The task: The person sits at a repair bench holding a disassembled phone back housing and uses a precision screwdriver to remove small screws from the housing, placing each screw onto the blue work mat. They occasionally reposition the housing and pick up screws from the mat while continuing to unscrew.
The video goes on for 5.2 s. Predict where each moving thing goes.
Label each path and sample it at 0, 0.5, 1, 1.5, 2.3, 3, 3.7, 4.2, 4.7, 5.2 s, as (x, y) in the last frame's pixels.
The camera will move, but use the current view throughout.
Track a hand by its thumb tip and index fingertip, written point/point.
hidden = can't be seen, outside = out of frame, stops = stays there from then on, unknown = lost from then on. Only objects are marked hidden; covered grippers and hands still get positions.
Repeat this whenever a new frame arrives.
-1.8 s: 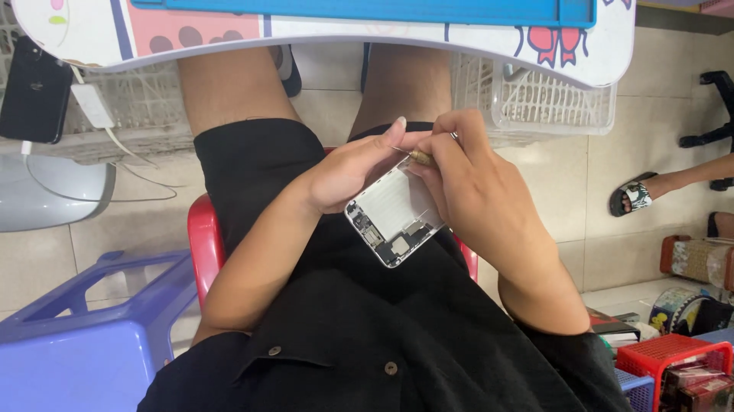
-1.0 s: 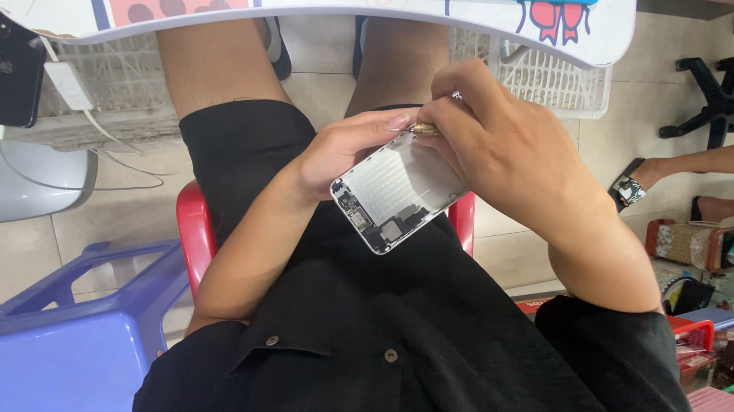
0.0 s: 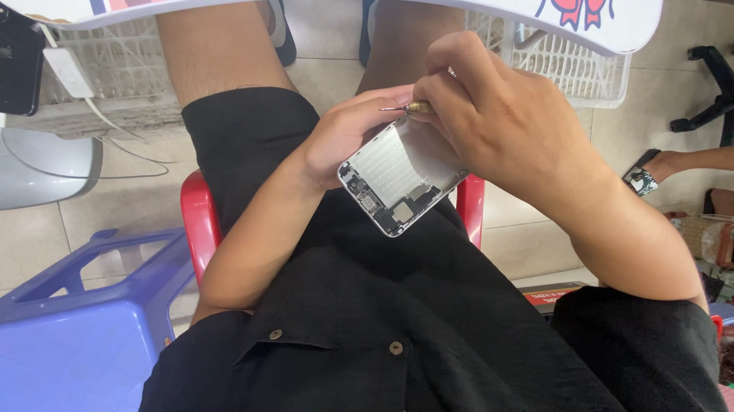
silver phone back housing: (407, 171) (407, 162) (409, 162) (420, 153) (450, 175) (458, 168) (450, 165) (448, 166) (431, 152) outside
gold precision screwdriver with black ring: (425, 108) (423, 97) (427, 106) (562, 68) (549, 78) (556, 80) (538, 86) (533, 89) (545, 84) (552, 53)
left hand: (394, 100)/(430, 90) (394, 98)/(432, 87) (396, 101)/(437, 91) (390, 104)/(437, 94) (413, 132)/(448, 124) (409, 152)/(438, 130) (405, 143)/(427, 127) (408, 143)/(423, 130) (397, 128)/(414, 114) outside
right hand: (423, 110)/(434, 85) (424, 106)/(435, 78) (421, 111)/(435, 85) (541, 81)/(542, 69) (570, 157)/(519, 98) (573, 134)/(522, 100) (545, 126)/(508, 102) (542, 125)/(504, 106) (604, 90)/(527, 76) (560, 44)/(549, 12)

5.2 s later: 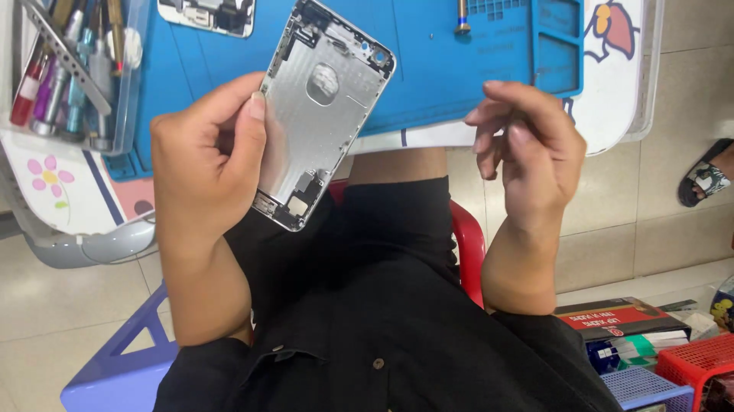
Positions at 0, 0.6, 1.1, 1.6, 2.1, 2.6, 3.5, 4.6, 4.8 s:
silver phone back housing: (314, 112) (325, 124) (331, 124) (336, 128) (337, 123) (340, 132) (341, 124) (338, 111) (335, 113)
gold precision screwdriver with black ring: (489, 150) (498, 110) (507, 90) (539, 119) (511, 104) (511, 106) (515, 119) (523, 127) (507, 122)
left hand: (262, 101)/(275, 81) (270, 103)/(276, 77) (276, 105)/(279, 79) (281, 111)/(285, 82) (284, 106)/(286, 78) (286, 114)/(288, 84) (287, 108)/(291, 79) (286, 98)/(287, 67) (286, 96)/(290, 65)
right hand: (511, 125)/(495, 96) (464, 69)/(479, 81) (470, 64)/(482, 66) (557, 123)/(510, 96) (473, 88)/(484, 71) (475, 87)/(483, 76) (477, 103)/(480, 92) (495, 98)/(496, 98) (473, 106)/(478, 97)

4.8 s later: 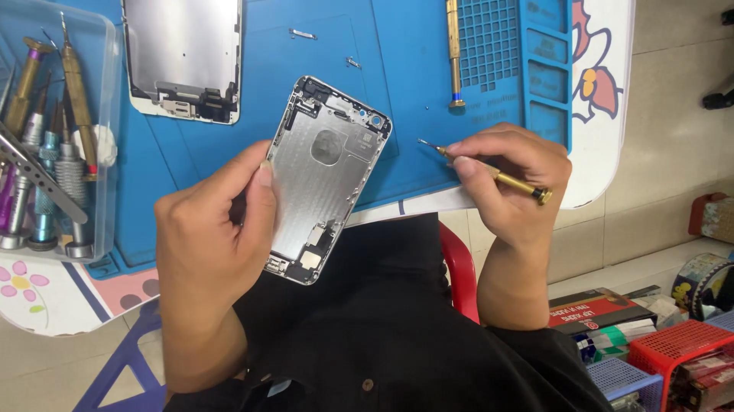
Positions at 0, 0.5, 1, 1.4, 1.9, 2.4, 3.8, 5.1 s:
silver phone back housing: (318, 179) (327, 181) (326, 181) (328, 183) (329, 185) (323, 188) (328, 204) (320, 194)
gold precision screwdriver with black ring: (493, 174) (513, 148) (508, 149) (511, 147) (515, 149) (504, 150) (394, 233) (363, 212)
left hand: (265, 167)/(266, 135) (275, 166)/(276, 132) (275, 169)/(277, 135) (277, 171)/(277, 138) (278, 173)/(280, 141) (273, 176)/(279, 142) (276, 187)/(280, 154) (282, 189)/(281, 158)
right hand: (458, 157)/(463, 148) (477, 135)/(480, 133) (469, 138)/(473, 135) (470, 137)/(475, 134) (472, 144)/(473, 142) (458, 145)/(462, 148) (366, 214)/(380, 200) (341, 198)/(341, 189)

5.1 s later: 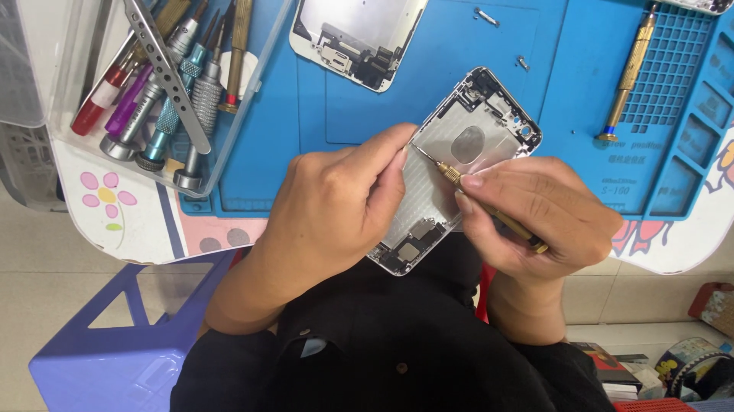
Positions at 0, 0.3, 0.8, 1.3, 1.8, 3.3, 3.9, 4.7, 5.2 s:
gold precision screwdriver with black ring: (486, 203) (487, 201) (482, 205) (484, 213) (469, 217) (462, 216) (464, 211) (674, 184) (669, 168)
left hand: (404, 157)/(414, 123) (405, 157)/(415, 123) (403, 157)/(415, 123) (396, 161)/(417, 128) (389, 159)/(410, 128) (384, 158)/(403, 126) (385, 153)/(398, 117) (382, 154)/(396, 122) (385, 141)/(392, 110)
right hand: (460, 182)/(473, 172) (461, 179)/(472, 171) (455, 185)/(482, 188) (466, 197)/(492, 192) (453, 200)/(468, 202) (452, 204)/(465, 189) (447, 206)/(457, 184) (693, 191)/(673, 167) (681, 163)/(660, 162)

